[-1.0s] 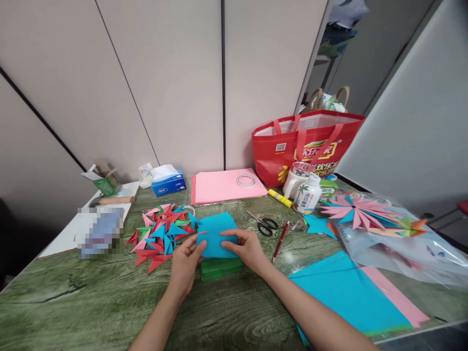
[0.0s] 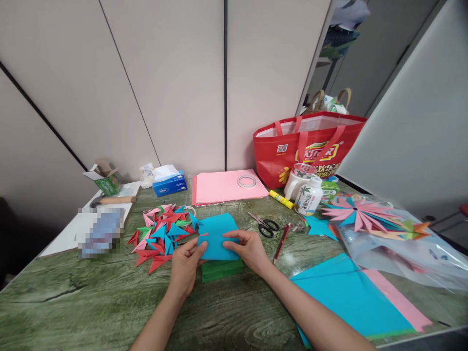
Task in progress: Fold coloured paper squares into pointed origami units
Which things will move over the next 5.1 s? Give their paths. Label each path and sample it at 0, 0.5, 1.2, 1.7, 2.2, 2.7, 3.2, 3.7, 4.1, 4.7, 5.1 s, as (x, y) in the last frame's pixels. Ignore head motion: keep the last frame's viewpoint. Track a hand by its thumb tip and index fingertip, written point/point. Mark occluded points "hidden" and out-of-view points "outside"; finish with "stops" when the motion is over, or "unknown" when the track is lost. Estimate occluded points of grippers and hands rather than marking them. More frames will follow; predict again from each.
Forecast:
blue paper square: (218, 247) (218, 247) (219, 248) (219, 255) (220, 256) (222, 260) (222, 256) (222, 256) (220, 251) stops
left hand: (207, 244)/(208, 235) (208, 245)/(209, 236) (209, 245)/(210, 239) (216, 252)/(215, 245) (216, 252)/(217, 247) (220, 255)/(219, 251) (218, 252)/(220, 248) (215, 248)/(216, 251) (222, 254)/(221, 252) (218, 250)/(218, 248) (212, 247)/(213, 253)
right hand: (224, 244)/(222, 239) (223, 245)/(222, 239) (224, 244)/(224, 240) (223, 249)/(223, 244) (222, 248)/(220, 246) (222, 248)/(222, 254) (224, 246)/(224, 250) (224, 245)/(225, 251) (224, 241)/(226, 248) (227, 238)/(229, 244) (227, 238)/(229, 244)

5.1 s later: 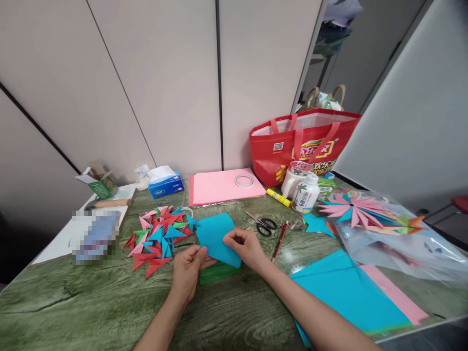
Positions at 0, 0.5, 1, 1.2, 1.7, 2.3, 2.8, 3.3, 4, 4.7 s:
blue paper square: (219, 251) (216, 251) (218, 251) (218, 250) (218, 250) (218, 260) (212, 249) (211, 246) (208, 244) (216, 242)
left hand: (210, 249)/(211, 255) (225, 256)/(224, 268) (233, 264)/(233, 269) (233, 264)/(232, 267) (224, 258)/(225, 267) (224, 267)/(219, 264) (216, 257)/(212, 252) (213, 254)/(209, 247) (210, 251)/(205, 245) (213, 256)/(214, 242)
right hand: (225, 239)/(227, 245) (222, 242)/(222, 247) (224, 240)/(223, 244) (225, 239)/(223, 243) (223, 242)/(222, 247) (218, 251)/(219, 257) (219, 262)/(217, 240) (221, 252)/(224, 243) (223, 249)/(225, 240) (222, 248)/(225, 245)

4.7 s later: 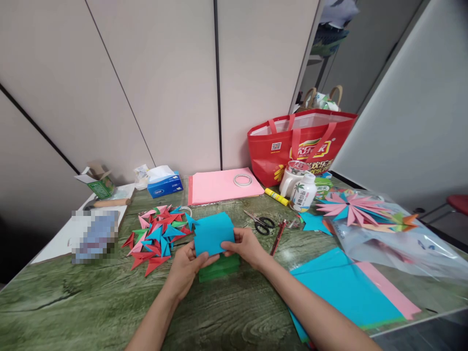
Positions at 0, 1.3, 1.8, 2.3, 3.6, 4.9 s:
left hand: (212, 253)/(212, 240) (208, 246)/(204, 233) (203, 246)/(207, 236) (218, 264)/(223, 256) (212, 250)/(209, 243) (211, 250)/(209, 246)
right hand: (221, 246)/(224, 243) (214, 256)/(212, 234) (226, 234)/(225, 239) (227, 234)/(226, 238) (214, 262)/(218, 245) (215, 257)/(220, 251)

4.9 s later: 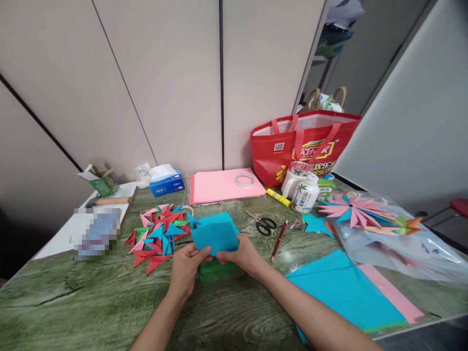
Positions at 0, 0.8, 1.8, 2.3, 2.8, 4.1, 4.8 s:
left hand: (213, 249)/(210, 245) (211, 247)/(208, 244) (210, 247)/(211, 243) (204, 241)/(195, 223) (203, 244)/(204, 233) (217, 251)/(214, 236) (218, 252)/(215, 236)
right hand: (217, 256)/(221, 250) (218, 255)/(219, 241) (220, 246)/(224, 242) (223, 240)/(232, 238) (221, 251)/(212, 246) (220, 244)/(223, 243) (220, 243)/(222, 242)

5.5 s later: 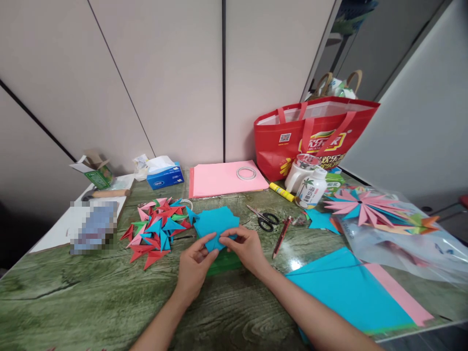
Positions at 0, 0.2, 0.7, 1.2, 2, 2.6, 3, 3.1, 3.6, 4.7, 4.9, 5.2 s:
left hand: (218, 251)/(215, 234) (217, 249)/(215, 235) (219, 250)/(220, 243) (219, 251)/(217, 240) (212, 250)/(211, 239) (200, 239)/(198, 223) (204, 241)/(203, 228) (203, 240)/(202, 227) (210, 245)/(211, 231) (215, 249)/(214, 231) stops
right hand: (220, 240)/(221, 240) (221, 239)/(222, 239) (221, 240)/(221, 241) (220, 242)/(221, 239) (231, 234)/(225, 232) (226, 235)/(224, 232) (224, 240)/(215, 239) (225, 242)/(214, 241) (217, 244)/(220, 244) (220, 242)/(222, 241) (220, 241)/(222, 241) (218, 249)/(219, 238)

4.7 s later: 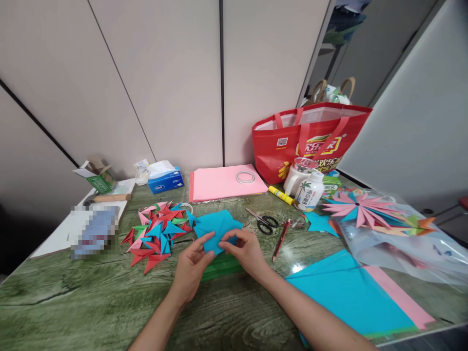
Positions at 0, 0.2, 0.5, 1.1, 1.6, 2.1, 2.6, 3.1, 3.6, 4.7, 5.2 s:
blue paper square: (217, 235) (217, 235) (216, 234) (214, 234) (213, 240) (209, 240) (211, 244) (209, 244) (211, 237) stops
left hand: (215, 251)/(214, 234) (217, 253)/(215, 236) (216, 252)/(214, 233) (212, 251)/(210, 233) (205, 246)/(202, 229) (204, 244)/(204, 233) (205, 246)/(205, 235) (206, 248)/(205, 234) (209, 249)/(209, 234) stops
right hand: (219, 244)/(222, 244) (220, 244)/(222, 244) (218, 252)/(218, 240) (226, 244)/(222, 235) (223, 244)/(220, 240) (225, 247)/(216, 245) (218, 261)/(214, 247) (214, 265)/(211, 254) (217, 247)/(223, 246) (218, 246)/(222, 242) (219, 245)/(222, 241)

